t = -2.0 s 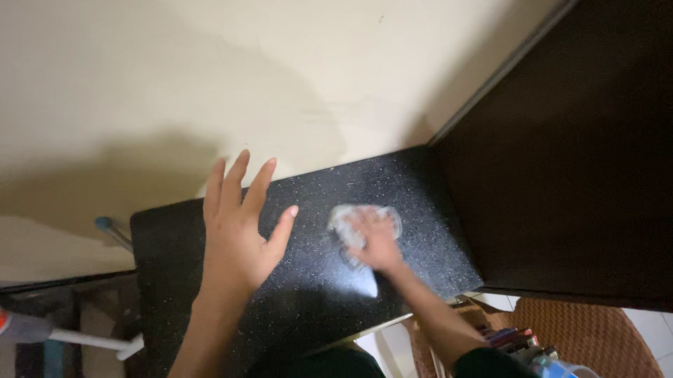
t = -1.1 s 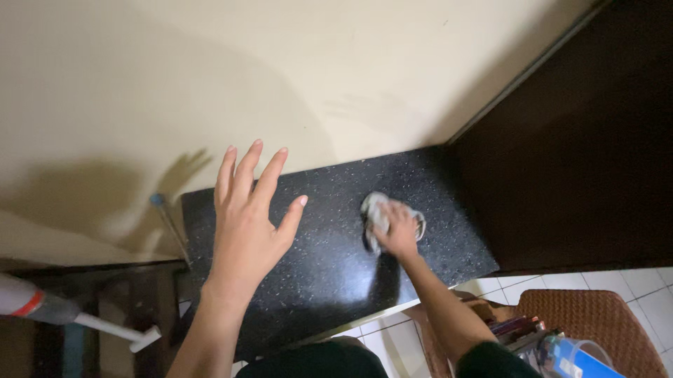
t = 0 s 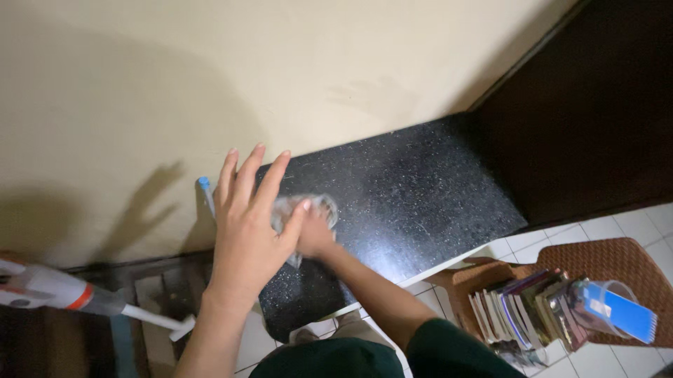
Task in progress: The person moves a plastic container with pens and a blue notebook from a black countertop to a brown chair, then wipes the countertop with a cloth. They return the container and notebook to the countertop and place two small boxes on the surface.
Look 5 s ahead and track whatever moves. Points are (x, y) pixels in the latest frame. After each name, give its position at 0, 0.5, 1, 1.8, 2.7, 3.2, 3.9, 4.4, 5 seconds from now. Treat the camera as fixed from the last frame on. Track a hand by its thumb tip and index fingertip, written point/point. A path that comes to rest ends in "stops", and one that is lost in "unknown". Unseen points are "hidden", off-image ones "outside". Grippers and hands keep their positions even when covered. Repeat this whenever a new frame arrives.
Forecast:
light gray cloth: (305, 218) (391, 211) (396, 241) (455, 211) (418, 197) (450, 158) (486, 152) (374, 205) (371, 176)
left hand: (303, 204)/(286, 155) (327, 214)/(317, 163) (365, 202)/(360, 152) (445, 174)/(446, 125) (472, 155)/(470, 106) (470, 151)/(466, 104) (461, 148)/(453, 101) (432, 150)/(425, 100) (338, 181)/(320, 132)
right hand: (280, 234)/(283, 206) (368, 213)/(383, 189) (375, 250)/(383, 224) (429, 211)/(444, 189) (401, 218)/(403, 186) (427, 162)/(440, 139) (465, 149)/(478, 130) (360, 230)/(354, 198) (349, 183)/(360, 156)

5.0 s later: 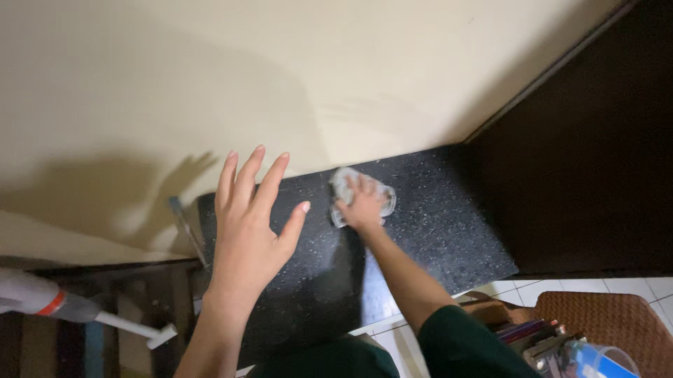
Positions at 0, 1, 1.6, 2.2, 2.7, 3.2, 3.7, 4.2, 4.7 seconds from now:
light gray cloth: (361, 197) (300, 245) (326, 232) (356, 246) (350, 287) (360, 277) (448, 229) (473, 228) (427, 227)
left hand: (304, 208)/(285, 159) (263, 221)/(245, 169) (265, 226)/(248, 178) (277, 234)/(266, 186) (306, 236)/(297, 187) (378, 227)/(374, 178) (432, 215)/(426, 171) (445, 201)/(437, 157) (435, 190)/(424, 146)
right hand: (337, 203)/(350, 176) (274, 263)/(278, 225) (304, 244)/(312, 212) (334, 252)/(346, 223) (334, 315)/(338, 276) (346, 297)/(348, 262) (424, 233)/(437, 209) (458, 237)/(464, 211) (415, 245)/(412, 216)

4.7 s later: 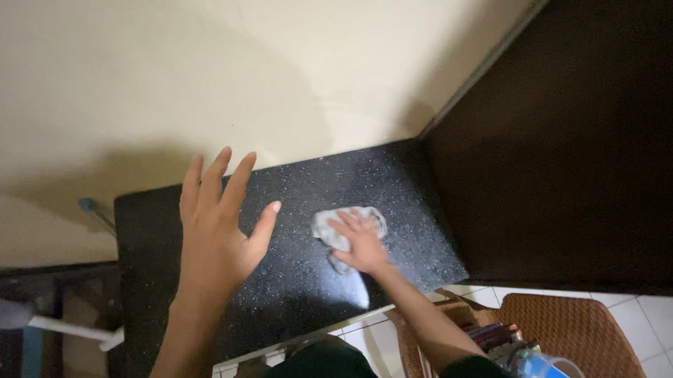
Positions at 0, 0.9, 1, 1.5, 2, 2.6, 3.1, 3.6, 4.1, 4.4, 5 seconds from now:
light gray cloth: (347, 231) (311, 246) (333, 230) (237, 241) (269, 210) (266, 236) (249, 288) (305, 252) (325, 249) (286, 224) (316, 224)
left hand: (276, 208)/(251, 159) (205, 196)/(167, 142) (191, 200)/(153, 146) (142, 219)/(105, 164) (123, 236)/(93, 184) (128, 246)/(103, 197) (194, 263)/(184, 223) (288, 289)/(290, 245) (325, 280)/(329, 246) (291, 246)/(286, 216) (322, 248)/(325, 220)
right hand: (334, 250)/(331, 220) (302, 279)/(291, 244) (316, 249)/(319, 216) (203, 261)/(209, 225) (244, 218)/(253, 189) (249, 256)/(248, 223) (238, 315)/(229, 276) (342, 236)/(354, 208) (357, 233)/(362, 203) (385, 230)/(393, 203) (413, 230)/(422, 203)

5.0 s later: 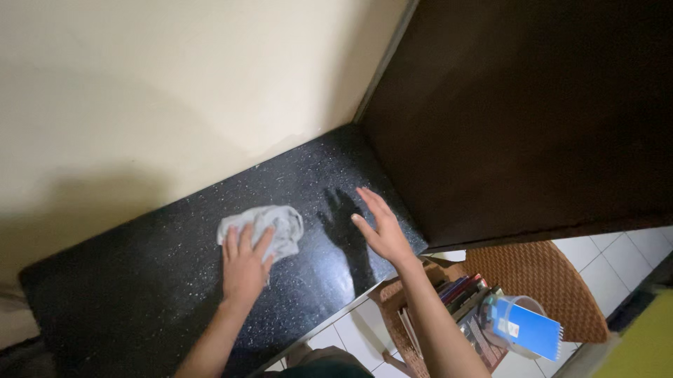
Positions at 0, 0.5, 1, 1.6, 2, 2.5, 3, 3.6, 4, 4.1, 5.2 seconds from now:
light gray cloth: (261, 233) (331, 209) (292, 188) (316, 245) (298, 212) (259, 265) (197, 254) (206, 249) (121, 364) (138, 355) (200, 302)
left hand: (272, 256)/(270, 227) (337, 234)/(341, 207) (304, 211)/(300, 183) (319, 275)/(325, 245) (283, 212)/(276, 181) (208, 251)/(183, 207) (71, 305)/(22, 259) outside outside outside (46, 338)/outside
right hand: (355, 218)/(359, 190) (384, 235)/(390, 209) (379, 234)/(382, 209) (358, 233)/(359, 209) (293, 233)/(295, 198) (262, 293)/(249, 259) (180, 280)/(184, 239) (193, 268)/(193, 236) outside/(91, 364) outside/(121, 361) (187, 326)/(181, 293)

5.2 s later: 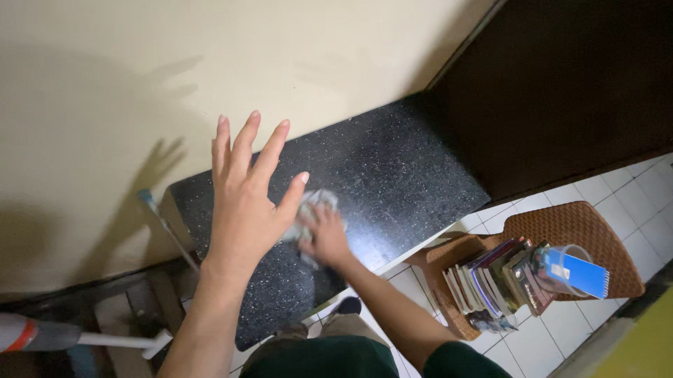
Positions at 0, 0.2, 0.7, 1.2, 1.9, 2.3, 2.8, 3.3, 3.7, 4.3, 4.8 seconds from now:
light gray cloth: (313, 222) (326, 245) (371, 218) (414, 186) (243, 298) outside outside outside outside outside outside
left hand: (303, 178)/(285, 127) (315, 176)/(299, 124) (388, 165)/(380, 116) (379, 165)/(361, 122) (107, 325)/outside outside unknown
right hand: (301, 242)/(299, 212) (329, 274)/(318, 242) (360, 242)/(355, 213) (396, 199)/(398, 175) (253, 274)/(229, 255) outside outside outside outside outside (200, 273)/(214, 207)

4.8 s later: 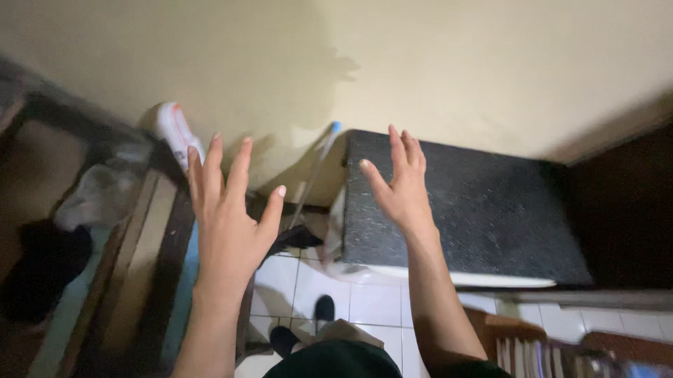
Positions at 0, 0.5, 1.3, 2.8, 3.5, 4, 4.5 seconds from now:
clear plastic container with blue notebook: (647, 372) (647, 372) (647, 372) outside outside (551, 259) (463, 193)
left hand: (280, 192)/(250, 143) (507, 217)/(521, 161) outside outside outside (616, 232)/(634, 183) (507, 176)/(516, 124)
right hand: (363, 165)/(393, 128) (585, 255)/(653, 236) outside outside outside (593, 298)/(599, 295) (492, 218)/(498, 219)

